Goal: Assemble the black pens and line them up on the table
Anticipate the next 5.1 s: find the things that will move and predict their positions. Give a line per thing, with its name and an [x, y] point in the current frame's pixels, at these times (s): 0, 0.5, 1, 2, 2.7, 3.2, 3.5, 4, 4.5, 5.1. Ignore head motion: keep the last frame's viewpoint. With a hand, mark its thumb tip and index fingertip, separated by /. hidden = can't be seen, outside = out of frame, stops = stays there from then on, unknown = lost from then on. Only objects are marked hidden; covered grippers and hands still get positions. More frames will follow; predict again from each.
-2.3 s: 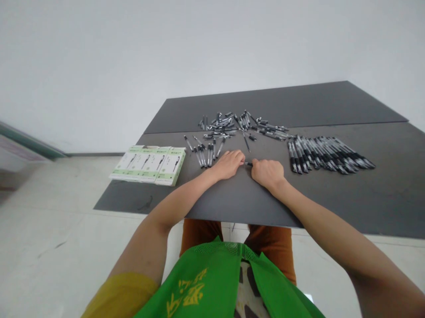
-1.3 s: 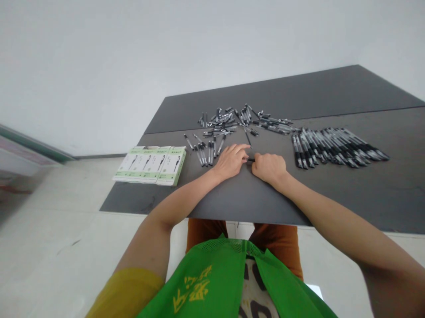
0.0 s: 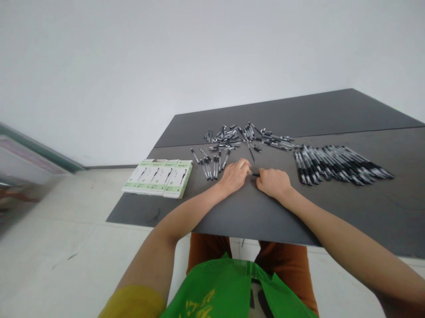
black gel pen: [257, 175] [257, 174] [257, 174] [282, 160] [286, 161] [270, 167] [268, 169] [267, 173] [265, 171] [284, 163]
pen cap with black clip: hidden hidden hidden hidden hidden [255, 160] [254, 165] [254, 169] [255, 169] [282, 175]
left hand: [248, 172]/[249, 172] [250, 173]/[252, 172] [251, 173]/[251, 173] [260, 147]/[266, 145] [257, 143]/[259, 144] [257, 158]/[256, 157] [257, 158]/[255, 161] [265, 169]/[262, 169] [259, 168]/[255, 167] [255, 160]/[261, 162]
right hand: [261, 176]/[263, 177] [261, 176]/[263, 177] [261, 177]/[264, 177] [283, 164]/[281, 166] [286, 163]/[282, 166] [273, 171]/[274, 172] [272, 172]/[272, 173] [271, 176]/[273, 178] [269, 172]/[276, 174] [279, 136]/[281, 148]

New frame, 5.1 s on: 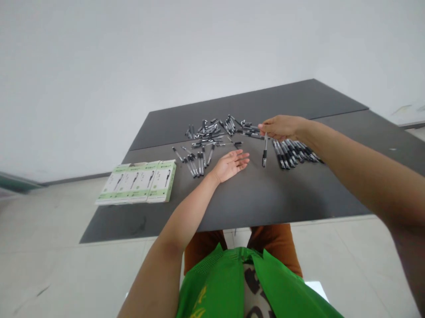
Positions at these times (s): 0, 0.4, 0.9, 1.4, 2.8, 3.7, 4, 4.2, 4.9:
black gel pen: [265, 150] [281, 155] [260, 154] [277, 145] [276, 145] [276, 145] [276, 145] [276, 145] hidden
black gel pen: hidden hidden hidden hidden [239, 147] [261, 150] [256, 160] [254, 164] [257, 163]
pen cap with black clip: [264, 162] [285, 165] hidden hidden hidden hidden hidden hidden hidden
thin pen refill: hidden hidden hidden hidden [229, 146] [232, 145] [243, 158] [243, 161] [245, 162]
left hand: [238, 150]/[244, 152] [243, 153]/[246, 155] [246, 166]/[255, 171] [244, 168]/[255, 173] [232, 146]/[234, 145] [227, 149]/[233, 145] [230, 157]/[243, 155] [232, 159]/[244, 158] [234, 159]/[245, 159]
right hand: [258, 125]/[260, 136] [262, 139]/[273, 143] [260, 155]/[264, 153] [277, 149]/[278, 148] [240, 149]/[242, 151] [259, 154]/[260, 159] [257, 162]/[263, 166] stops

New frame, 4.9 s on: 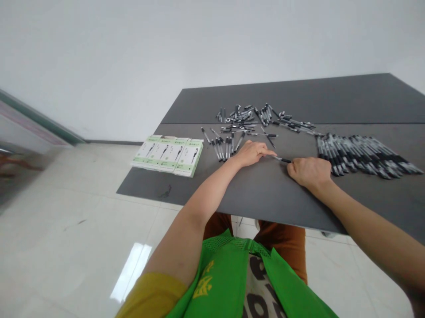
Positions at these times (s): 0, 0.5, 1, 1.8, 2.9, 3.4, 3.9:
left hand: [264, 152]/[277, 154] [267, 153]/[279, 156] [266, 154]/[278, 154] [265, 154]/[277, 155] [270, 156]/[278, 150] [276, 149]/[276, 130] [241, 141]/[246, 138]
right hand: [290, 161]/[296, 169] [290, 162]/[295, 167] [294, 162]/[298, 168] [295, 163]/[300, 168] [279, 165]/[285, 162] unknown

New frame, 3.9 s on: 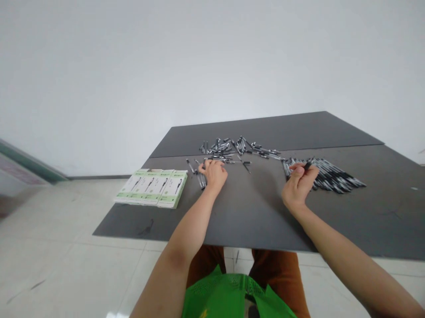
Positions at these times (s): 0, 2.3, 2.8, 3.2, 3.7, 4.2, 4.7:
black gel pen: hidden hidden [304, 171] [300, 171] [286, 172] [263, 185] [258, 188]
left hand: [220, 169]/[225, 166] [202, 156]/[207, 155] [210, 154]/[212, 152] [208, 153]/[212, 152] [213, 149]/[218, 147] [252, 182]/[255, 182] [249, 188]/[256, 182]

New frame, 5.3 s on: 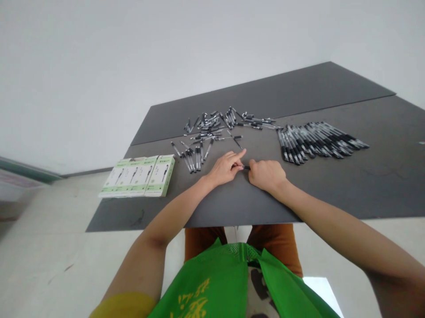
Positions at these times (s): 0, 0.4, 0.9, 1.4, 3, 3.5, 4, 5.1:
black gel pen: [248, 168] [251, 162] [251, 162] [252, 164] [252, 150] [267, 143] [285, 136] [299, 137]
left hand: [243, 167]/[249, 149] [247, 168]/[250, 149] [242, 160]/[242, 152] [246, 159]/[245, 154] [244, 163]/[243, 164] [201, 146]/[209, 144] [196, 134]/[201, 133] [204, 126]/[210, 123]
right hand: [252, 167]/[254, 168] [254, 164]/[257, 164] [254, 164]/[258, 164] [254, 164]/[259, 163] [249, 156]/[251, 148] unknown

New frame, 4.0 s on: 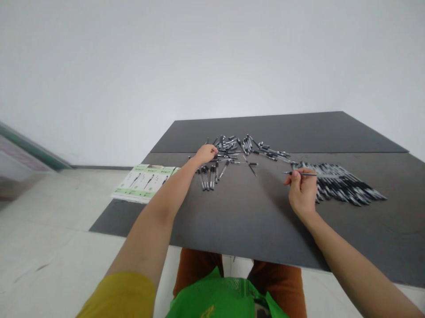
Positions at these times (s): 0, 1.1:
black gel pen: [302, 174] [317, 179]
left hand: [213, 153]/[217, 153] [224, 149]/[229, 147]

